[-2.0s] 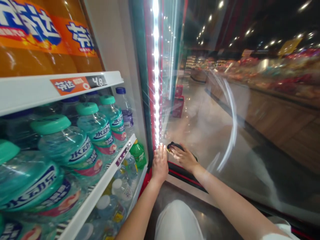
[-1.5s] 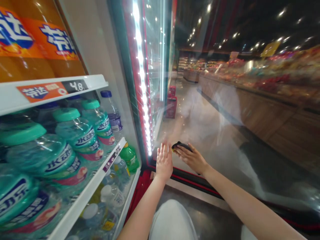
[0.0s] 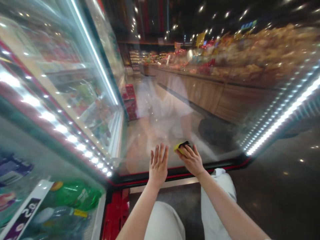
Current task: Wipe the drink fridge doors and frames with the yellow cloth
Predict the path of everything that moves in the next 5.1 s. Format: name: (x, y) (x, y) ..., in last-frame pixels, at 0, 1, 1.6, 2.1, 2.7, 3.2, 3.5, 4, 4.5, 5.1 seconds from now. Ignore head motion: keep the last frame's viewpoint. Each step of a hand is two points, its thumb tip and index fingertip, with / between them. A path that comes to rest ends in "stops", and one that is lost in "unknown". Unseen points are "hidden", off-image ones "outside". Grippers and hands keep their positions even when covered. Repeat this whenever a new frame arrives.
yellow and dark grey cloth: (183, 147) (207, 141) (210, 135) (226, 128) (229, 136) (236, 127) (228, 141) (266, 115) (242, 141) (226, 142)
left hand: (160, 161)/(167, 149) (182, 153)/(188, 142) (196, 146)/(201, 137) (203, 145)/(212, 136) (207, 144)/(219, 136) (208, 147)/(220, 139) (210, 149)/(219, 140) (218, 146)/(225, 138) (224, 150)/(232, 143) (213, 149)/(220, 141)
right hand: (184, 155)/(175, 150) (204, 147)/(201, 137) (208, 139)/(205, 133) (222, 133)/(223, 124) (229, 137)/(234, 128) (234, 132)/(236, 122) (226, 145)/(228, 136) (258, 121)/(258, 111) (240, 146)/(234, 138) (226, 146)/(231, 136)

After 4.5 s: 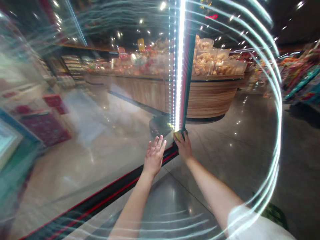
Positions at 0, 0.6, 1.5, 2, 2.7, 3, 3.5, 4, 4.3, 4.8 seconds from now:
yellow and dark grey cloth: (180, 136) (165, 142) (147, 140) (133, 146) (124, 163) (110, 153) (107, 161) (102, 166) (58, 184) (59, 187)
left hand: (160, 154)/(166, 142) (145, 158)/(152, 144) (116, 171)/(121, 159) (98, 184)/(98, 171) (66, 209)/(61, 194) (58, 215)/(49, 200) (47, 222)/(45, 203) (40, 232)/(37, 212) (66, 222)/(43, 213) (68, 199)/(70, 183)
right hand: (180, 142)/(172, 135) (166, 147)/(168, 133) (144, 150)/(138, 139) (126, 158)/(117, 147) (124, 175)/(105, 179) (102, 168)/(87, 158) (102, 176)/(81, 171) (100, 181)/(74, 183) (43, 204)/(37, 177) (75, 177)/(73, 167)

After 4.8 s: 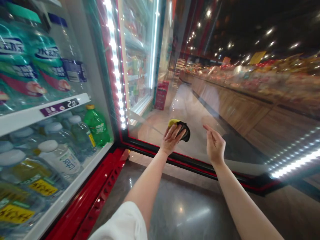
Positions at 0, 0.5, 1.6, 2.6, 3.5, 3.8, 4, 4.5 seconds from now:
yellow and dark grey cloth: (179, 129) (165, 134) (148, 141) (162, 150) (137, 152) (147, 152) (161, 158) (159, 149)
left hand: (177, 138)/(185, 132) (166, 138)/(170, 130) (145, 135)/(137, 131) (161, 145)/(151, 141) (140, 146)/(133, 143) (152, 149)/(143, 146) (162, 153)/(155, 149) (152, 147)/(147, 142)
right hand: (208, 132)/(204, 126) (200, 139)/(196, 128) stops

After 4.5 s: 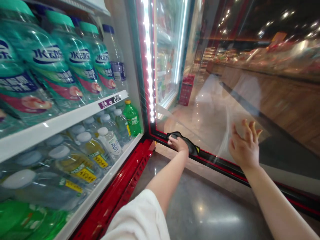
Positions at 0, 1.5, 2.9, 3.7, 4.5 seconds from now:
yellow and dark grey cloth: (183, 143) (189, 112) (170, 140) (199, 153) (238, 167)
left hand: (176, 139)/(172, 134) (191, 113)/(188, 102) (168, 146)/(174, 139) (200, 158)/(211, 159) (242, 176)/(254, 178)
right hand: (232, 139)/(229, 124) (239, 138)/(237, 122) (238, 138)/(236, 122) (263, 176)/(247, 167) (313, 215)/(283, 190)

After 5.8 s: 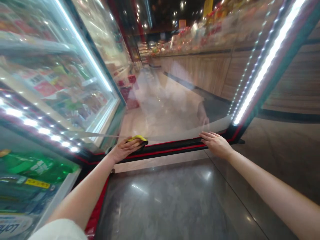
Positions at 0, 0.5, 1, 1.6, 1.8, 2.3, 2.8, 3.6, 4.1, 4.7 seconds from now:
yellow and dark grey cloth: (135, 141) (162, 138) (146, 142) (167, 136) (181, 134) (207, 130) (217, 125) (139, 129) (174, 125) (158, 119)
left hand: (130, 147)/(143, 147) (160, 143)/(171, 141) (141, 146)/(153, 148) (163, 139)/(172, 135) (181, 137)/(186, 129) (208, 137)/(216, 136) (216, 132)/(223, 132) (145, 128)/(138, 117) (171, 131)/(182, 126) (163, 127)/(164, 118)
right hand: (208, 143)/(201, 143) (208, 145)/(201, 145) (207, 144)/(198, 141) (212, 146)/(199, 140) (216, 145)/(203, 137) (229, 144)/(219, 138) (229, 141)/(220, 136) (215, 144)/(208, 142) (209, 144)/(202, 142) (212, 148)/(204, 145)

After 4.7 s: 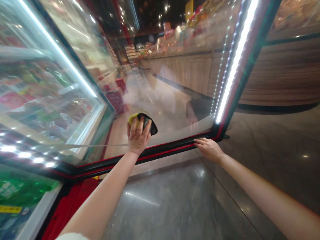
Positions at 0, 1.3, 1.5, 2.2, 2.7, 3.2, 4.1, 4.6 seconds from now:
yellow and dark grey cloth: (142, 124) (194, 137) (198, 136) (230, 146) (234, 125) (241, 134) (270, 52) (267, 62)
left hand: (148, 131)/(149, 122) (197, 143)/(205, 140) (201, 142)/(209, 139) (218, 132)/(218, 130) (230, 131)/(228, 118) (239, 131)/(242, 118) (247, 99)/(264, 72) (265, 49)/outside
right hand: (200, 147)/(193, 145) (223, 149)/(214, 144) (222, 149)/(214, 144) (234, 135)/(233, 133) (232, 125)/(236, 114) (236, 115)/(239, 105) (263, 50)/(267, 34) (261, 60)/(259, 46)

